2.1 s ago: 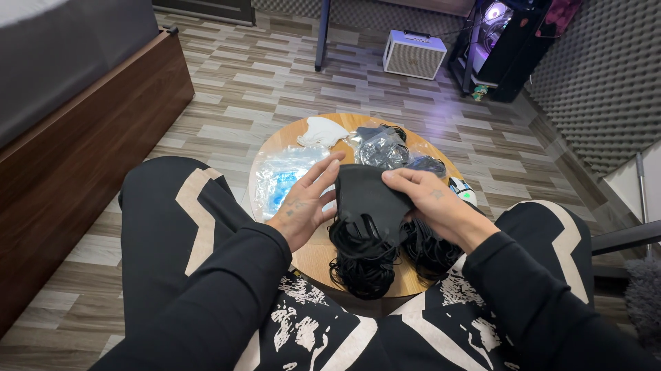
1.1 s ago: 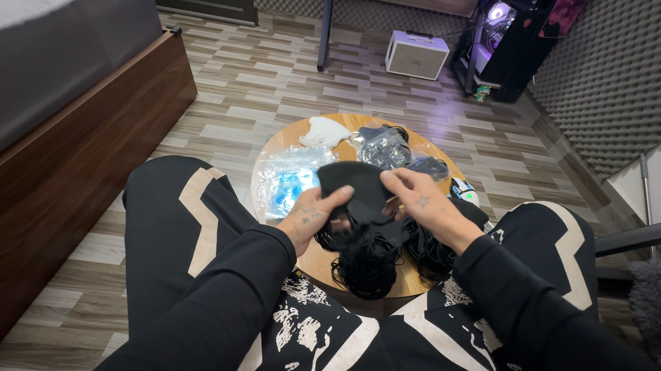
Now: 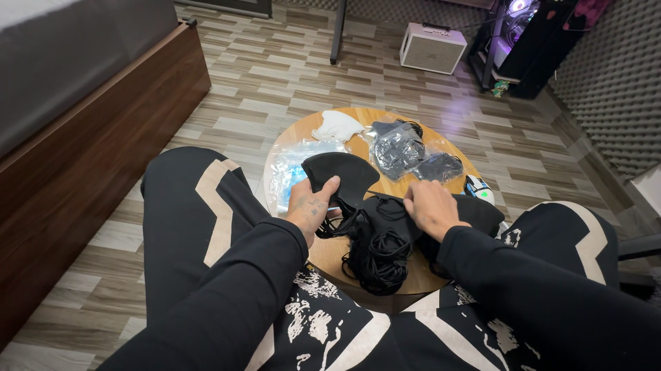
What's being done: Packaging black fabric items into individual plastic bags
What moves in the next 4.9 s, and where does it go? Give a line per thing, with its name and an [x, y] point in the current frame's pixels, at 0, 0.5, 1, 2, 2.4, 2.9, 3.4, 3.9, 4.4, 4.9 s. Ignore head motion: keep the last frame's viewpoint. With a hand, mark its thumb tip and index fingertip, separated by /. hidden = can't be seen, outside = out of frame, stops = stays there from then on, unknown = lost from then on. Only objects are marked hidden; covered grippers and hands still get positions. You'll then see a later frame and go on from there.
stack of black fabric masks: [342, 176] [336, 176] [340, 178] [341, 176] [348, 170] [361, 183] [379, 198] [384, 198] [383, 208] [392, 206]
black fabric mask: [389, 214] [394, 196] [384, 210] [397, 198] [439, 192] [382, 195] [383, 199] hidden hidden hidden
left hand: [338, 178]/[335, 185] [332, 176]/[329, 184] [335, 179]/[332, 188] [338, 177]/[334, 185] [346, 171]/[340, 176] [380, 187]/[373, 197] [376, 155]/[384, 188] [369, 165]/[362, 166] [373, 181]/[370, 175] [373, 190]/[365, 187]
right hand: [404, 202]/[409, 203] [405, 223]/[407, 223] [392, 217]/[397, 230] [408, 183]/[413, 178] [455, 173]/[448, 169] [394, 176]/[400, 172] [396, 178]/[404, 175] [400, 177]/[395, 182] [395, 186]/[389, 192] [386, 184]/[395, 193]

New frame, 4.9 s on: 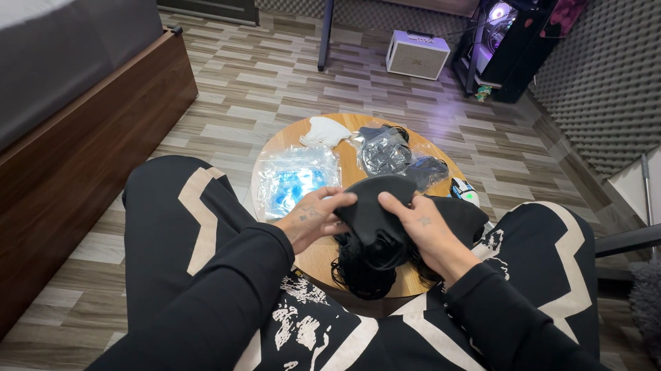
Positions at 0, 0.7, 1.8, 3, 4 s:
stack of black fabric masks: [377, 211] [390, 205] [382, 203] [423, 163] [407, 179]
clear plastic bag: [297, 182] [297, 182] [303, 183] [349, 185] [366, 209]
left hand: [357, 196]/[350, 192] [276, 202]/[250, 203] [295, 160]/[296, 166] [352, 180]/[343, 178] [377, 191]/[374, 178]
right hand: [370, 190]/[380, 198] [398, 189]/[402, 203] [392, 187]/[379, 201] [419, 155]/[426, 152] [398, 173]/[399, 167]

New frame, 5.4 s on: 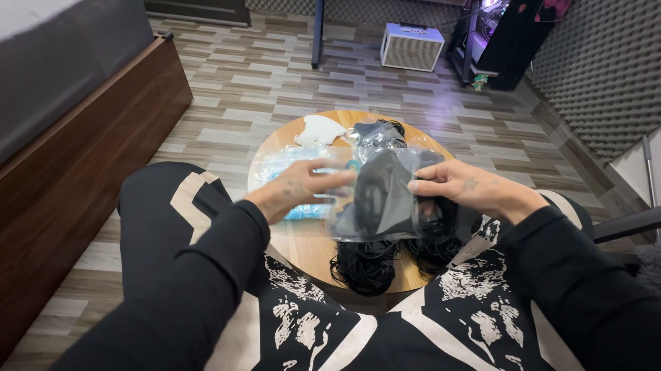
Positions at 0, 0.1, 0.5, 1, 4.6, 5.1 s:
stack of black fabric masks: [384, 193] [378, 196] [376, 197] [350, 187] hidden hidden
clear plastic bag: [376, 196] [372, 198] [380, 201] [360, 189] hidden hidden
left hand: [360, 177]/[351, 168] [371, 184]/[360, 178] [380, 186]/[369, 179] [366, 162]/[349, 163] [292, 164]/[295, 166] [310, 173]/[306, 181]
right hand: [409, 188]/[404, 196] [402, 191]/[395, 199] [399, 190]/[392, 204] [414, 192]/[402, 198] unknown

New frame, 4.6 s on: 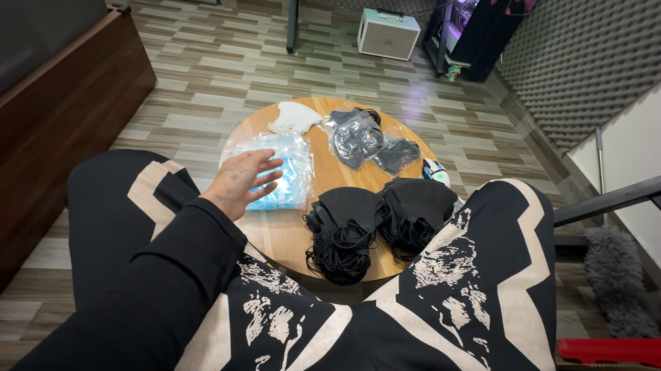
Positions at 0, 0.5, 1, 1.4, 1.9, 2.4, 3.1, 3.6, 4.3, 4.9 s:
black fabric mask: [347, 211] [347, 211] [347, 211] [347, 211] [343, 212] [344, 213] [352, 195] [313, 175] [314, 182] [309, 181]
left hand: [270, 152]/[273, 154] [289, 161]/[285, 169] [301, 200]/[301, 204] [319, 218]/[308, 219] [337, 231]/[314, 222] [333, 233]/[318, 218] [335, 181]/[323, 175] [312, 169]/[314, 182] [305, 171]/[304, 178] [303, 171]/[302, 177]

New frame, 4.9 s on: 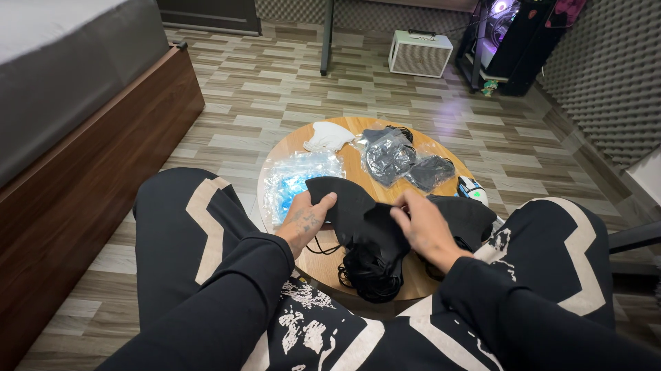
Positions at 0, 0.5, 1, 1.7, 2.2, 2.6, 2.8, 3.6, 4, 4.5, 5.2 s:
black fabric mask: [340, 200] [335, 190] [359, 207] [362, 213] [362, 212] [356, 206] [331, 193] [332, 193] [333, 194] [337, 193] [353, 206]
black fabric mask: [380, 227] [378, 222] [368, 214] [365, 216] [365, 215] hidden hidden hidden hidden hidden hidden
black fabric mask: hidden hidden hidden hidden hidden hidden [374, 234] [377, 224] [386, 213] [372, 227] [366, 215]
left hand: [333, 190]/[332, 195] [341, 186]/[338, 197] [351, 173]/[355, 196] [340, 177]/[344, 175] [340, 174]/[348, 176] [355, 199]/[354, 210] [329, 186]/[330, 196] [327, 186]/[326, 192] [330, 185]/[327, 192] [346, 194]/[345, 203] [349, 184]/[357, 204]
right hand: [391, 212]/[396, 207] [386, 194]/[382, 191] [365, 187]/[370, 182] [368, 187]/[361, 192] [366, 188]/[359, 190] [363, 182]/[359, 181] [375, 206]/[378, 197] [382, 226]/[391, 207] [387, 209]/[393, 188] [369, 203]/[364, 196] [361, 184]/[366, 180]

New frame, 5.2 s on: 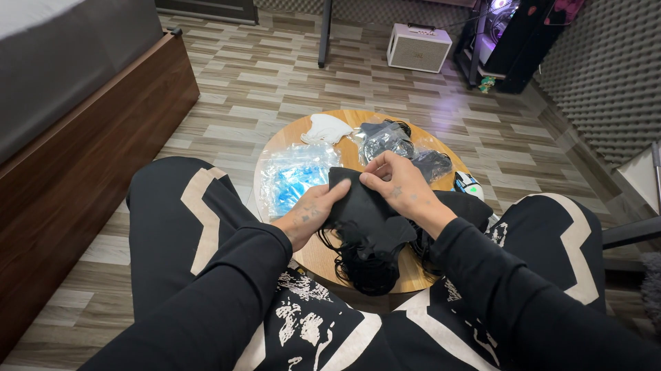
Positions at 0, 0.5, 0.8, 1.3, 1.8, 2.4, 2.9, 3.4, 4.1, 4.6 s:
black fabric mask: [354, 199] [366, 205] [363, 205] [348, 190] [336, 185] [336, 185] [335, 177] [346, 191] [364, 202] [360, 203]
black fabric mask: hidden hidden hidden [371, 225] [371, 225] [378, 218] [373, 210] [368, 200] [369, 207] [364, 208]
left hand: [351, 176]/[357, 196] [340, 167]/[341, 160] [339, 167]/[342, 164] [347, 184]/[346, 194] [327, 180]/[328, 187] [330, 181]/[328, 186] [346, 179]/[345, 189] [362, 187]/[358, 207] [349, 170]/[352, 182] [333, 165]/[339, 165]
right hand: [362, 177]/[367, 173] [379, 179]/[372, 187] [375, 179]/[366, 187] [377, 171]/[372, 177] [373, 234]/[379, 207] [389, 195]/[392, 190] [367, 185]/[366, 178] [363, 171]/[369, 169] [374, 171]/[370, 177] [366, 176]/[360, 187]

